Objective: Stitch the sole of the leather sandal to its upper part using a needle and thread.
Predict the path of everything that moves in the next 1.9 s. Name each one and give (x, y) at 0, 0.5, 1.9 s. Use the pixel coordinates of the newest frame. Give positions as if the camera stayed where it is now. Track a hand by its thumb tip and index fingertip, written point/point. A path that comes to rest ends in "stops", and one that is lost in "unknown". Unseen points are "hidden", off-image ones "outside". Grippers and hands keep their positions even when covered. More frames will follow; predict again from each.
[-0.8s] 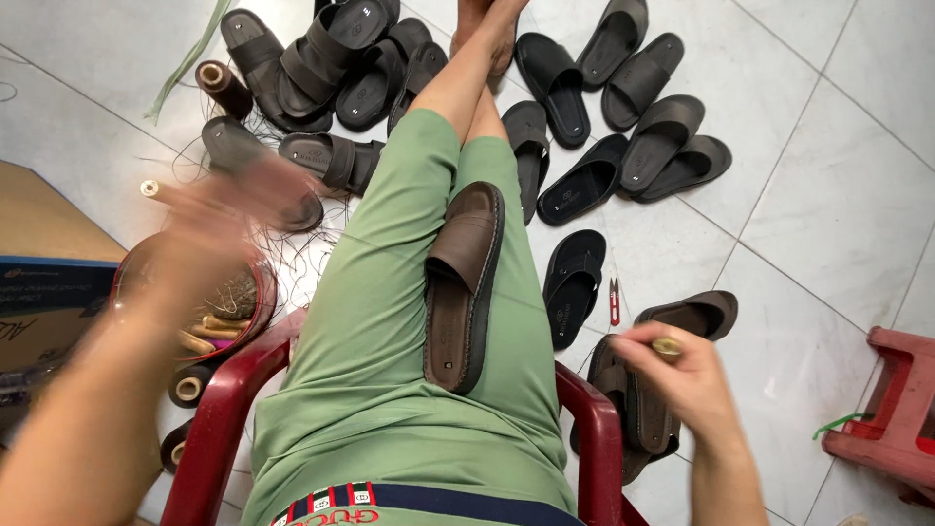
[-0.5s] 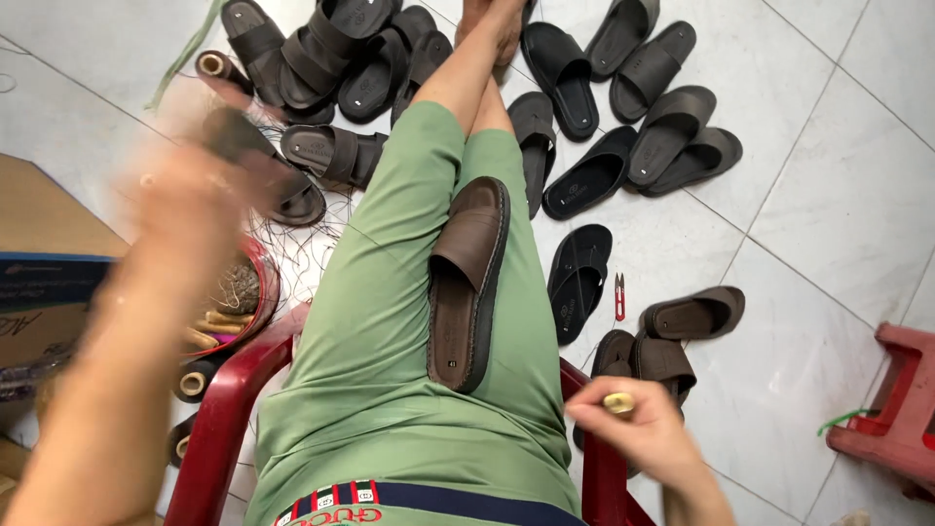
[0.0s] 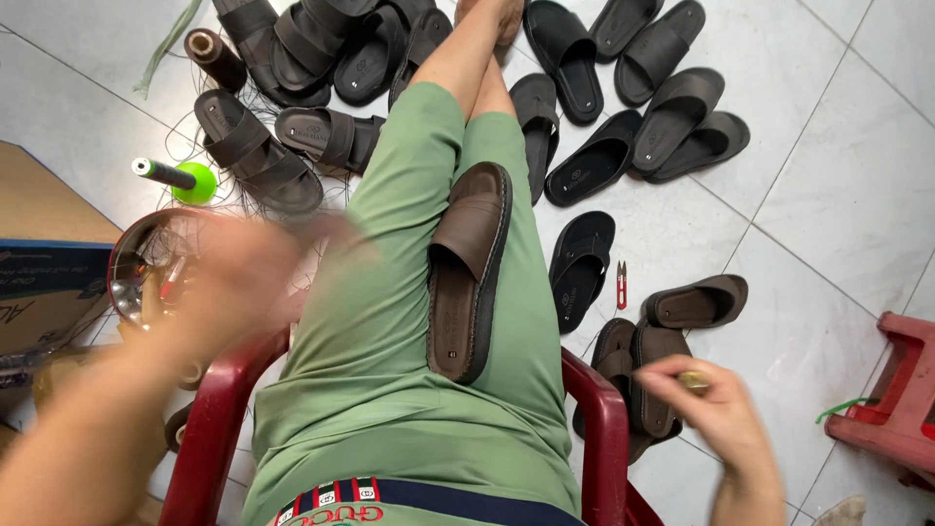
wooden-handled stitching awl: (692, 381) (577, 347) (508, 305)
strand of dark thread: (467, 321) (367, 258) (385, 241)
left hand: (397, 302)/(398, 288) (511, 355)/(501, 320) (298, 174)/(302, 153)
right hand: (643, 386)/(636, 382) (532, 347)/(536, 354) (505, 323)/(487, 294)

